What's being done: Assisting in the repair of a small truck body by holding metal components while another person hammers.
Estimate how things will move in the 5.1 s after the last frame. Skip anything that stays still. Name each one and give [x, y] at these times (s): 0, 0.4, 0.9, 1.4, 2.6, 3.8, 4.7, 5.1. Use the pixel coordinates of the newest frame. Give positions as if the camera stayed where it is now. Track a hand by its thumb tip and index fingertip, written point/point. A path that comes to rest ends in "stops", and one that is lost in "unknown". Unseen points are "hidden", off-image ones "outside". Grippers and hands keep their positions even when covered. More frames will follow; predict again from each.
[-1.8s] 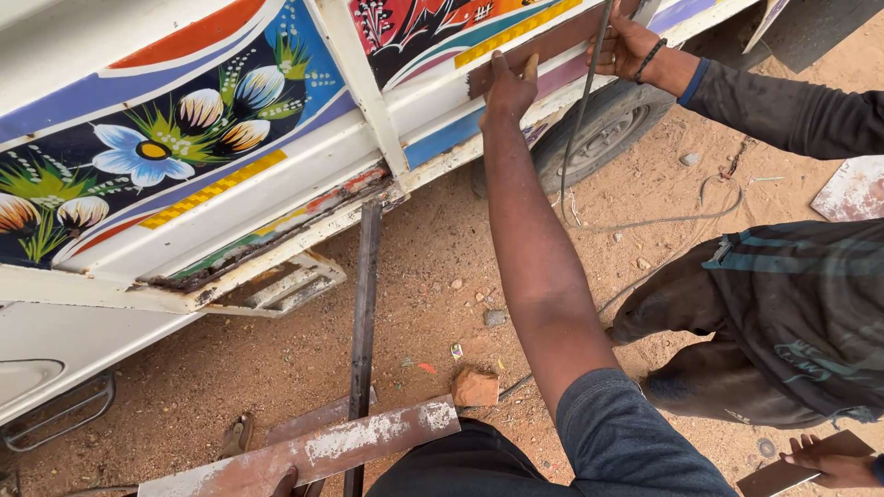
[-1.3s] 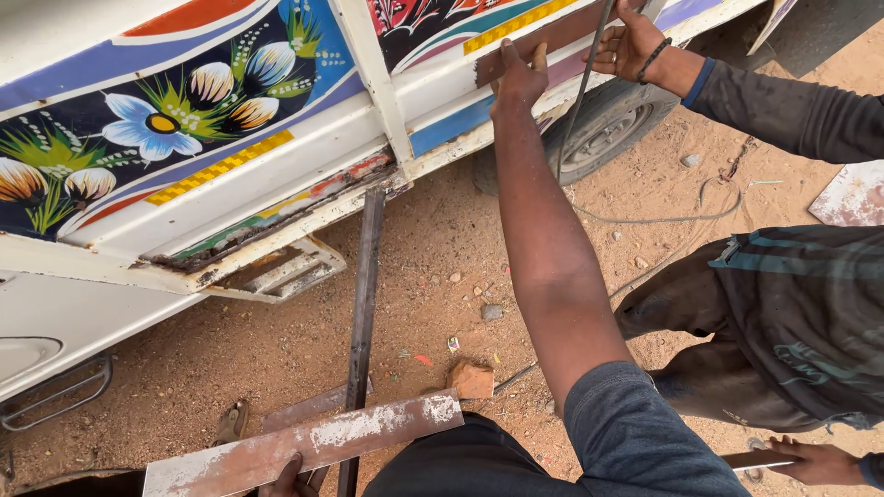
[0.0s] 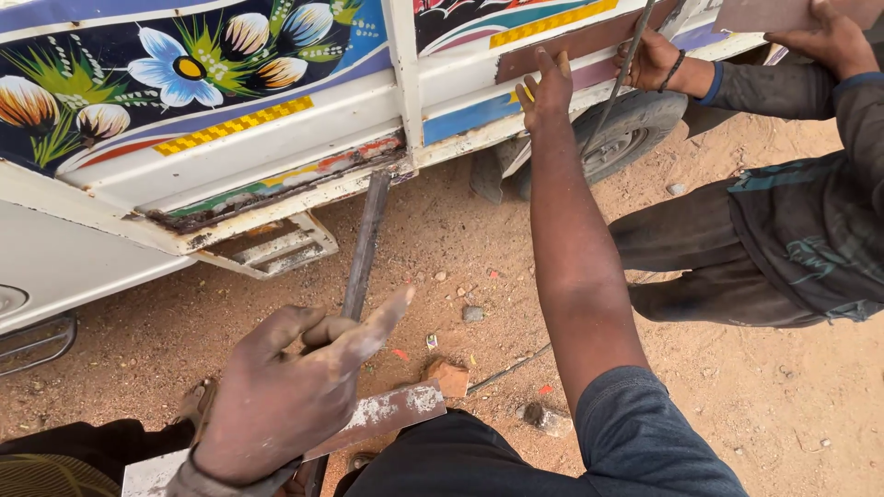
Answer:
long rusty metal strip with white paint patches: [315, 436] [310, 433] [308, 429] [320, 424] [337, 398] [372, 404] [269, 319] [292, 307]
left hand: [283, 311]/[377, 298] [214, 315]/[268, 277] [168, 430]/[193, 408] [295, 465]/[295, 444] [333, 409]/[341, 394] [349, 416]/[354, 403] [313, 443]/[322, 430] outside/[280, 494]
right hand: [539, 51]/[562, 48] [540, 54]/[558, 57] [519, 83]/[528, 81] [435, 316]/[431, 314] [617, 162]/[622, 141] [429, 405]/[450, 405] [315, 372]/[301, 366] [329, 363]/[355, 316]

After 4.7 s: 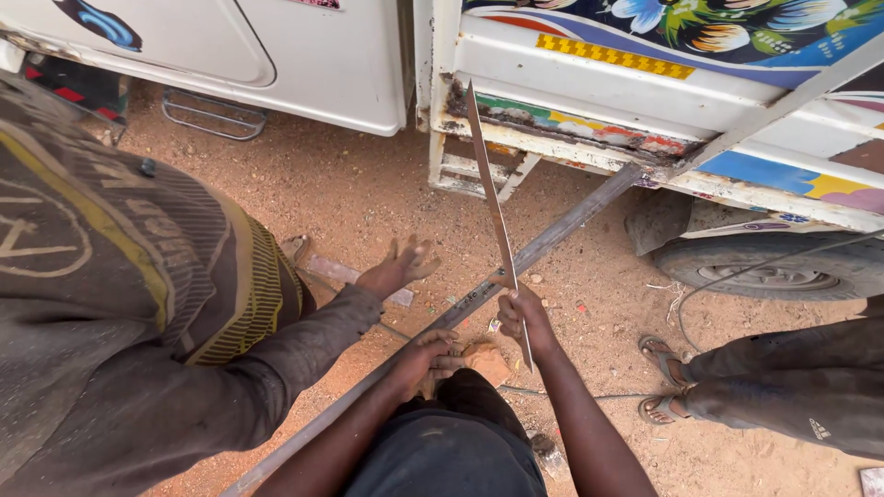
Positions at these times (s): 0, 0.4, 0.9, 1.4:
long rusty metal strip with white paint patches: [499, 228] [507, 229] [492, 220] [440, 213]
left hand: [446, 344]/[455, 339] [385, 369]/[394, 363] [391, 368]/[399, 362] [409, 361]/[413, 356]
right hand: [511, 294]/[492, 281] [513, 294]/[545, 270] [530, 287]/[548, 245] [509, 291]/[526, 243]

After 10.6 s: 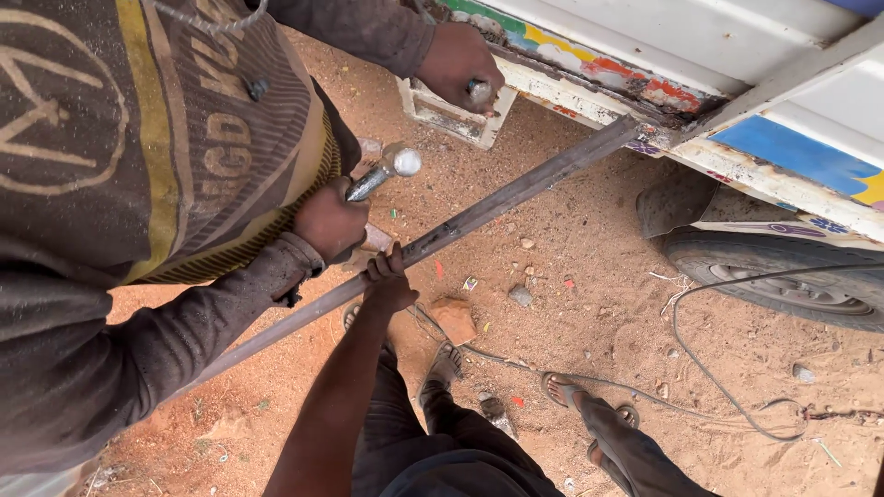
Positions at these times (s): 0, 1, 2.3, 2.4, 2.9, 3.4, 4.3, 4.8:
left hand: [417, 295]/[391, 242] [490, 169]/[474, 143] [352, 384]/[340, 363] [352, 388]/[340, 369] [348, 409]/[336, 393] [375, 390]/[368, 369] [353, 416]/[345, 397] [353, 411]/[345, 392]
right hand: outside [669, 375]/[673, 372] [560, 403]/[556, 396] [561, 407]/[557, 404] [565, 436]/[561, 435] [558, 459]/[554, 458] [560, 443]/[555, 440] [549, 455]/[546, 454]

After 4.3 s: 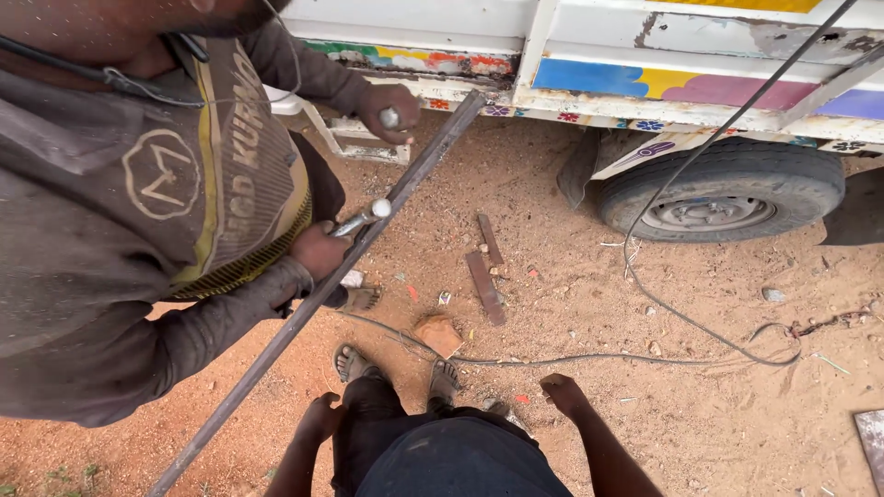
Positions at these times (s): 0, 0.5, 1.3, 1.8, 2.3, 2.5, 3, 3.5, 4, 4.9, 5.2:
left hand: [346, 406]/[337, 395] [344, 401]/[335, 390] [342, 409]/[333, 400] [345, 407]/[335, 398] [348, 403]/[338, 393] [349, 406]/[340, 397] [350, 403]/[342, 394] [349, 404]/[340, 394] [343, 416]/[332, 406] [361, 466]/[350, 454] outside
right hand: [542, 383]/[539, 384] [538, 399]/[536, 402] [527, 387]/[526, 388] [527, 386]/[526, 388] [527, 389]/[527, 390] [526, 389]/[527, 390] [524, 388]/[526, 390] [522, 386]/[522, 389] [516, 395]/[516, 394] [538, 443]/[539, 441] [565, 476]/[568, 481]

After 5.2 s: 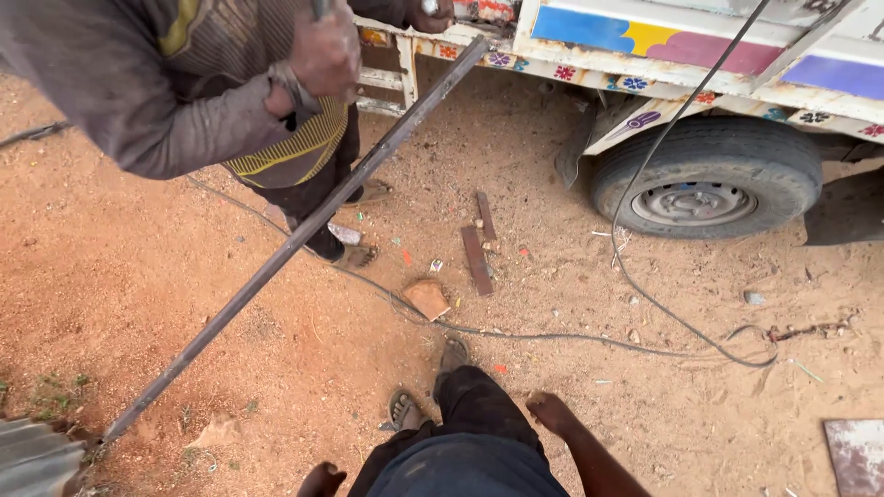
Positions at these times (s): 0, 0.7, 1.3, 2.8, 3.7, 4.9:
left hand: [351, 465]/[336, 459] [367, 406]/[353, 407] [493, 346]/[476, 350] [432, 290]/[422, 287] [371, 307]/[361, 309] [425, 353]/[422, 364]
right hand: [526, 403]/[528, 409] [595, 295]/[592, 297] [678, 258]/[679, 261] [583, 268]/[585, 275] [548, 298]/[549, 298] unknown

